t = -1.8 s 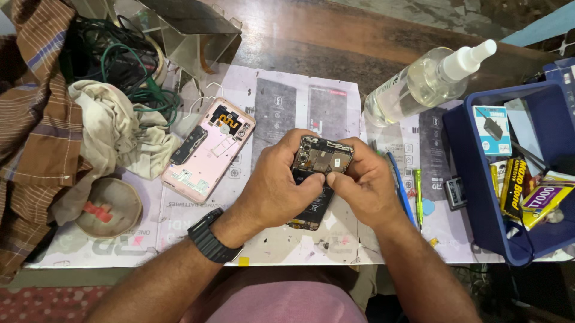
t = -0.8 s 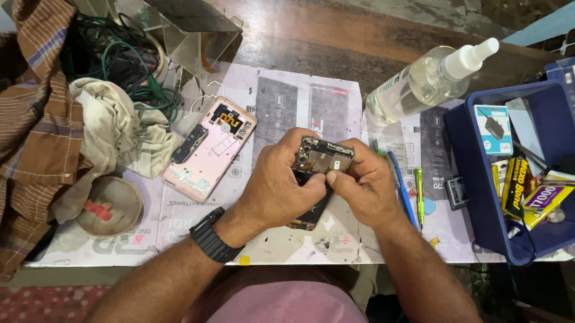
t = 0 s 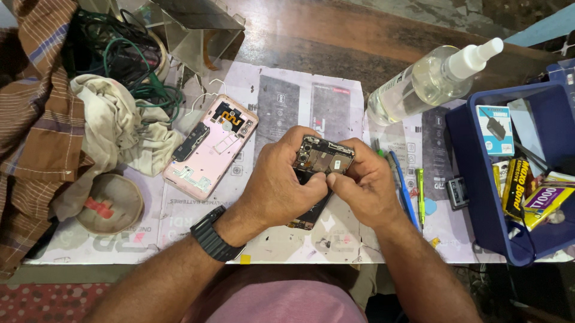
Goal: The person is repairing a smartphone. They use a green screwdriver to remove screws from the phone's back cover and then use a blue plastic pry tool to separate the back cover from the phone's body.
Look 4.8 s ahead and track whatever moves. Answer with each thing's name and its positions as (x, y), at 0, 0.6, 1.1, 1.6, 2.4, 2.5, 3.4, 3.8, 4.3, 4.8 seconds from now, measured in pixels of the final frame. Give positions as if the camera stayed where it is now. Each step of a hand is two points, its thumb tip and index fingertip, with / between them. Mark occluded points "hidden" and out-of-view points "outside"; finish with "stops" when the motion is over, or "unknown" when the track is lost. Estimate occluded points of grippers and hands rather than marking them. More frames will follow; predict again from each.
left hand: (322, 174)/(319, 147) (322, 173)/(319, 146) (322, 173)/(319, 145) (323, 174)/(320, 143) (324, 176)/(323, 145) (323, 174)/(321, 145) (321, 176)/(319, 145) (319, 174)/(315, 148) (315, 177)/(309, 155) (311, 179)/(305, 150)

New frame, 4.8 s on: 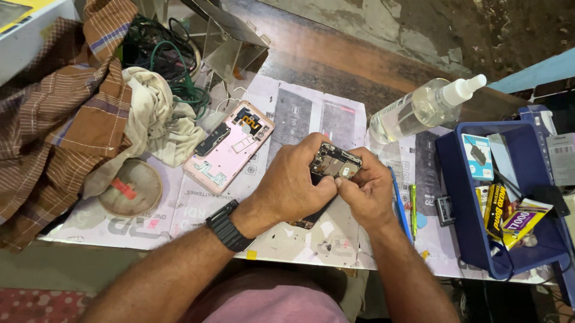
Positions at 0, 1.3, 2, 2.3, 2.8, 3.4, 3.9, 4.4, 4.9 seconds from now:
opened smartphone body with black battery: (324, 184) (335, 188) stops
left hand: (331, 177)/(327, 152) (333, 173)/(341, 152) stops
right hand: (339, 181)/(340, 164) (351, 189)/(346, 169) (348, 184)/(344, 172) stops

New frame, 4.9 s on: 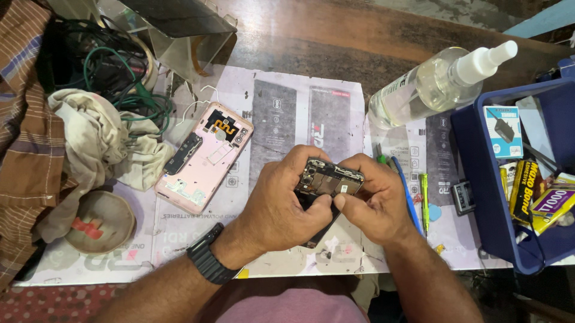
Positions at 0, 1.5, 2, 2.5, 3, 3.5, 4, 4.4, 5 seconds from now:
opened smartphone body with black battery: (323, 202) (341, 243) (340, 316) (334, 322) (328, 312) (320, 306) (320, 304) (319, 301) (320, 283)
left hand: (326, 197)/(325, 163) (320, 215)/(326, 174) (317, 308)/(334, 279) (311, 315)/(320, 280) (310, 302)/(319, 276) (305, 288)/(321, 268) (311, 295)/(325, 268) (311, 294)/(323, 269) (312, 271)/(318, 250)
right hand: (341, 199)/(337, 183) (349, 237)/(338, 211) (345, 298)/(327, 279) (338, 305)/(322, 291) (331, 291)/(317, 277) (323, 285)/(315, 279) (319, 284)/(321, 281) (317, 284)/(317, 279) (320, 268)/(317, 264)

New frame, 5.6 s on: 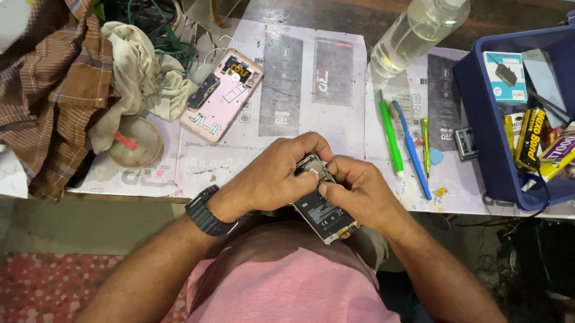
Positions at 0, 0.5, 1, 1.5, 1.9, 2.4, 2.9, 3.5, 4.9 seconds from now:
opened smartphone body with black battery: (323, 198) (323, 197) (324, 196) (325, 192) (330, 155) (326, 139) (327, 135) (324, 132) (323, 112)
left hand: (311, 174)/(325, 159) (316, 180)/(323, 161) (317, 181)/(322, 155) (313, 173)/(322, 143) (324, 148)/(332, 123) (330, 146)/(337, 112) (325, 146)/(331, 122) (322, 142)/(330, 121) (323, 126)/(327, 104)
right hand: (324, 188)/(324, 189) (326, 191)/(321, 186) (325, 189)/(324, 185) (327, 185)/(325, 183) (343, 141)/(338, 138) (344, 125)/(339, 123) (348, 126)/(342, 123) (343, 130)/(336, 122) (344, 156)/(333, 136)

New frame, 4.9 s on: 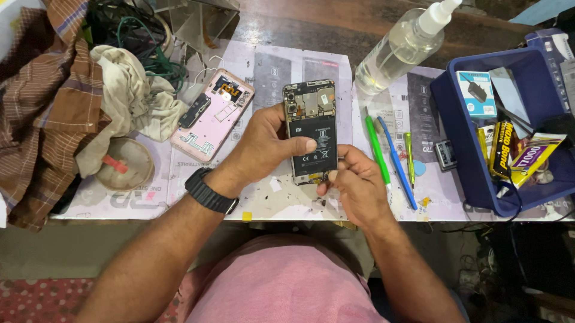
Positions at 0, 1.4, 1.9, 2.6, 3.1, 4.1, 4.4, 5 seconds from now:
opened smartphone body with black battery: (312, 132) (294, 120) (301, 130) (319, 134) (321, 150) (308, 176) (306, 168) (303, 158)
small black speaker module: (195, 111) (195, 111) (195, 111) (195, 111) (195, 111) (195, 111) (184, 116) (187, 115)
left hand: (313, 145)/(316, 124) (262, 76)/(327, 100) (273, 87)/(335, 115) (315, 126)/(313, 114) (310, 152)/(293, 119) (293, 190)/(280, 179) (290, 181)/(278, 174) (294, 183)/(279, 174)
right hand: (333, 172)/(322, 154) (274, 180)/(284, 151) (273, 191)/(281, 170) (334, 167)/(338, 138) (338, 174)/(341, 158) (253, 132)/(251, 120) (186, 117)/(174, 104) (187, 116)/(174, 106)

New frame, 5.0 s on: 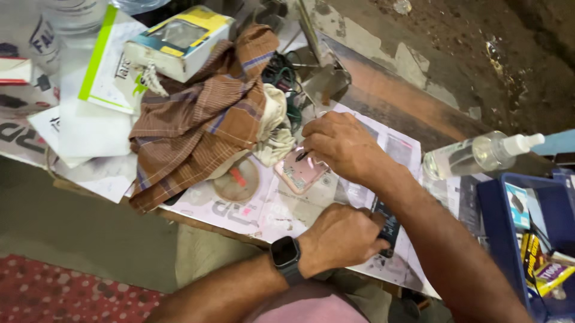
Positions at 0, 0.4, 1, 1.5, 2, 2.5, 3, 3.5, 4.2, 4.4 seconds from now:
opened smartphone body with black battery: (385, 223) (399, 230) stops
small black speaker module: (303, 154) (405, 186) (412, 214) (412, 209) (414, 206) (412, 205) (413, 206) (415, 214) (409, 208) (407, 205)
blue toothbrush: (456, 243) (456, 243) (456, 243) (449, 228) (455, 241) (450, 242) (447, 242) (447, 233) (448, 236) (452, 230)
left hand: (386, 247)/(368, 232) (392, 212)/(387, 192) (417, 221)/(425, 207) (426, 212)/(434, 205) (428, 213)/(437, 207) (426, 211)/(436, 202) (427, 213)/(437, 206) (431, 223)/(436, 215) (421, 209)/(419, 211) (421, 216)/(417, 214)
right hand: (311, 158)/(307, 148) (414, 195)/(425, 191) (429, 227)/(457, 216) (455, 242)/(462, 238) (455, 245)/(470, 234) (455, 246)/(472, 237) (453, 246)/(471, 237) (448, 236)/(467, 226) (453, 239)/(468, 228) (453, 234)/(470, 225)

